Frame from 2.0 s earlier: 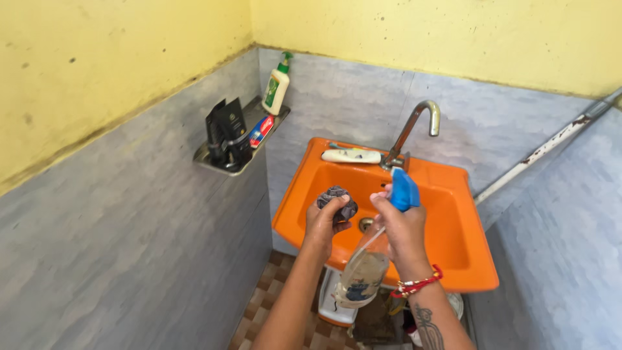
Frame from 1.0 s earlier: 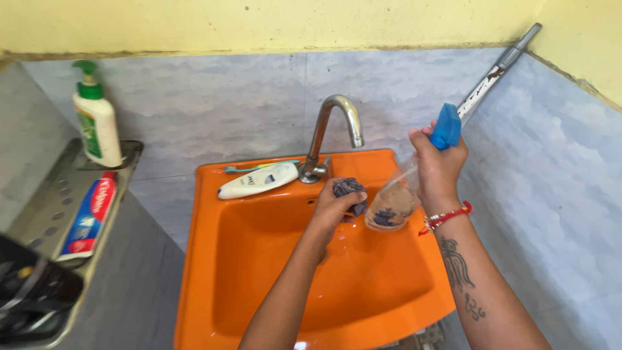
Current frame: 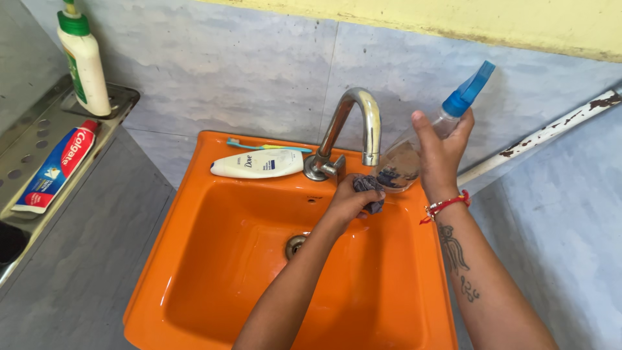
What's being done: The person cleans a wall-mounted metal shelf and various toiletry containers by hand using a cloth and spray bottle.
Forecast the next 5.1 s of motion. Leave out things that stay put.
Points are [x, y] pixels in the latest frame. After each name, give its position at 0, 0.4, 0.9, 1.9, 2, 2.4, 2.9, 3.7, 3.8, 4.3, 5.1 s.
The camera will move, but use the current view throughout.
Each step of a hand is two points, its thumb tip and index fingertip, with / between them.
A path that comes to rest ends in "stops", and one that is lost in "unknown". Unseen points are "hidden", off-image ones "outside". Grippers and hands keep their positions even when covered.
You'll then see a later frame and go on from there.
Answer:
clear spray bottle with blue trigger: [426, 136] [428, 143] [324, 158] stops
crumpled dark grey cloth: [368, 192] [360, 199] [312, 214] [244, 214] [232, 213] [156, 232] [72, 238] [51, 236] [52, 235] [41, 227] [73, 215]
black face wash tube with logo: [10, 241] [10, 241] [10, 241] [10, 241] [10, 241] [10, 241] [10, 241] outside outside outside outside
left hand: [381, 194]/[369, 182] [372, 199]/[360, 187] [306, 195]/[315, 197] [215, 207]/[220, 200] [208, 206]/[213, 199] [106, 249]/[88, 238] [5, 277]/outside [0, 252]/outside [8, 250]/outside outside [9, 206]/outside
right hand: [417, 115]/[458, 95] [404, 148]/[459, 138] [298, 224]/[315, 193] [239, 205]/[248, 197] [227, 205]/[234, 196] [147, 228]/[152, 208] [49, 230]/[55, 199] [26, 229]/[27, 198] [26, 229]/[28, 199] [12, 221]/[13, 187] [48, 206]/[45, 181]

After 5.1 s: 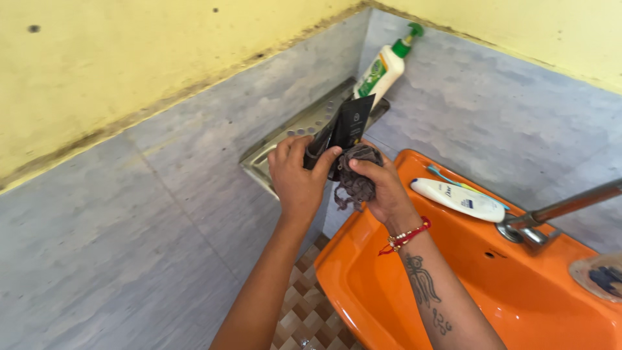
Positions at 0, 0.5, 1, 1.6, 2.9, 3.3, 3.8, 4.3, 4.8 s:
crumpled dark grey cloth: [358, 175] [468, 183] [490, 188] [477, 191] [449, 149] [474, 159] [534, 243] [485, 307] [472, 315]
black face wash tube with logo: [353, 124] [479, 141] [487, 169] [496, 179] [510, 192] stops
black cosmetic tube: [324, 138] [433, 144] [443, 179] [435, 179] [431, 175] stops
white soap bottle with green pump: [382, 72] [382, 72] [382, 72] [382, 72] [393, 59] [425, 50] [506, 187] [471, 274] [455, 285]
left hand: [336, 151]/[312, 141] [442, 156]/[436, 159] [450, 176]/[446, 181] [442, 183]/[434, 185] [404, 85]/[376, 42] [425, 74]/[413, 33] [506, 188]/[500, 164] [459, 277]/[462, 254] [443, 285]/[437, 262]
right hand: [354, 162]/[350, 144] [458, 173]/[474, 155] [494, 199]/[508, 179] [473, 201]/[490, 177] [447, 132]/[456, 128] [478, 143]/[487, 141] [530, 228]/[547, 218] [471, 297]/[473, 278] [464, 305]/[468, 296]

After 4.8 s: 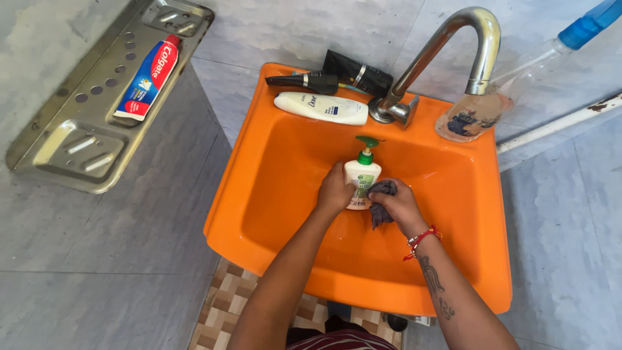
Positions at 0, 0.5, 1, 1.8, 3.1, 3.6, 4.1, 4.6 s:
clear spray bottle with blue trigger: [517, 85] [517, 85] [517, 85] [517, 85] [517, 85] [517, 85] [517, 85] [532, 80]
crumpled dark grey cloth: [382, 200] [335, 150] [258, 129] [361, 174] [374, 177] [380, 180] [437, 147] [475, 105]
red and blue Colgate toothpaste tube: [149, 79] [149, 79] [150, 60] [349, 142] [331, 192] [338, 211] stops
left hand: [354, 184]/[344, 166] [312, 144]/[310, 124] [158, 100]/[148, 84] [338, 166]/[340, 160] [325, 169]/[319, 158] [342, 167]/[337, 163] [454, 148]/[441, 140] [483, 116]/[466, 94]
right hand: [373, 195]/[375, 185] [324, 138]/[327, 131] [247, 116]/[251, 108] [351, 155]/[348, 152] [371, 159]/[371, 158] [388, 161]/[384, 159] [494, 132]/[489, 129] [517, 50]/[562, 30]

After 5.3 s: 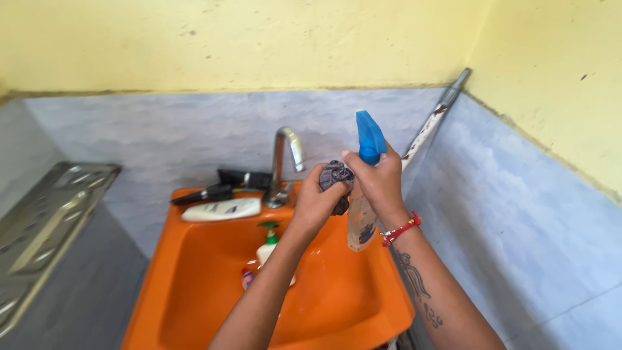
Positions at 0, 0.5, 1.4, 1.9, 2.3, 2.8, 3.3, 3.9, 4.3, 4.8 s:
clear spray bottle with blue trigger: [365, 194] [214, 306] [163, 279] [176, 271] [168, 296] [159, 316] [153, 337] [169, 342] [173, 349] [188, 304]
crumpled dark grey cloth: [336, 182] [129, 275] outside outside outside outside outside outside outside [4, 323]
left hand: [347, 182]/[342, 174] [143, 278]/[139, 261] [3, 318]/outside outside outside outside outside outside [5, 349]/outside [20, 322]/[8, 316]
right hand: [347, 152]/[357, 136] [152, 252]/[169, 230] [96, 239]/[110, 222] [121, 220]/[134, 215] [97, 255]/[110, 241] [88, 272]/[101, 260] [57, 317]/[79, 302] [76, 326]/[97, 315] [75, 335]/[87, 310] [112, 258]/[135, 255]

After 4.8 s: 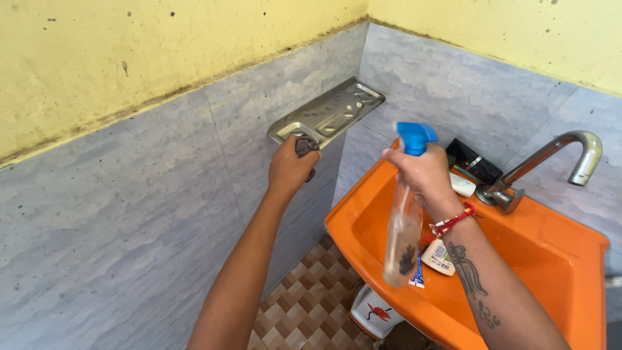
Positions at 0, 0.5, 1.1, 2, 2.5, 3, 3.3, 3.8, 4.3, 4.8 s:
clear spray bottle with blue trigger: [405, 214] [423, 197] [402, 194] [366, 233] [431, 242] [581, 284] [595, 279] [614, 223] [597, 210] [584, 216]
crumpled dark grey cloth: [307, 150] [317, 141] [298, 146] [274, 166] [345, 161] [470, 184] [523, 206] [543, 211] [543, 212] [544, 222]
left hand: [316, 154]/[307, 148] [327, 146]/[315, 137] [309, 150]/[299, 144] [285, 169]/[277, 163] [354, 168]/[345, 155] [478, 197]/[468, 180] [530, 216]/[521, 198] [550, 222]/[537, 212] [552, 223]/[536, 212] [557, 230]/[543, 222]
right hand: [386, 150]/[397, 158] [412, 132]/[422, 140] [384, 134]/[395, 140] [336, 177]/[349, 180] [428, 178]/[440, 169] outside outside outside [593, 184]/outside [578, 217]/outside

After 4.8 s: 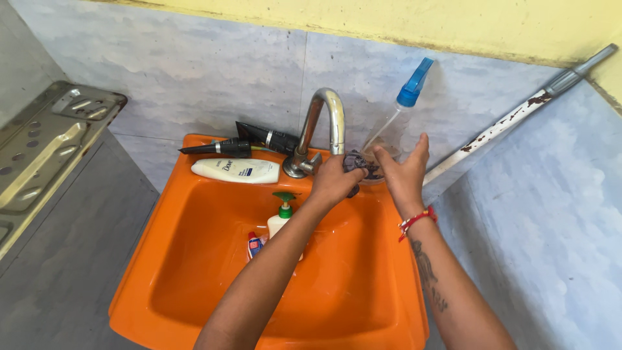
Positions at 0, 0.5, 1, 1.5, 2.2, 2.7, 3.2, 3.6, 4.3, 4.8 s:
crumpled dark grey cloth: [355, 165] [302, 207] [89, 205] [4, 179] outside outside outside [5, 229] [58, 148] [49, 153]
left hand: [366, 171]/[356, 164] [310, 208]/[302, 191] [73, 204]/[89, 186] outside outside outside outside outside [53, 214]/outside [83, 214]/[11, 168]
right hand: [377, 149]/[425, 133] [309, 198]/[308, 189] [98, 221]/[90, 188] [0, 184]/outside [5, 204]/outside outside [4, 216]/outside [28, 223]/[17, 214] [66, 151]/[67, 145] [65, 159]/[63, 153]

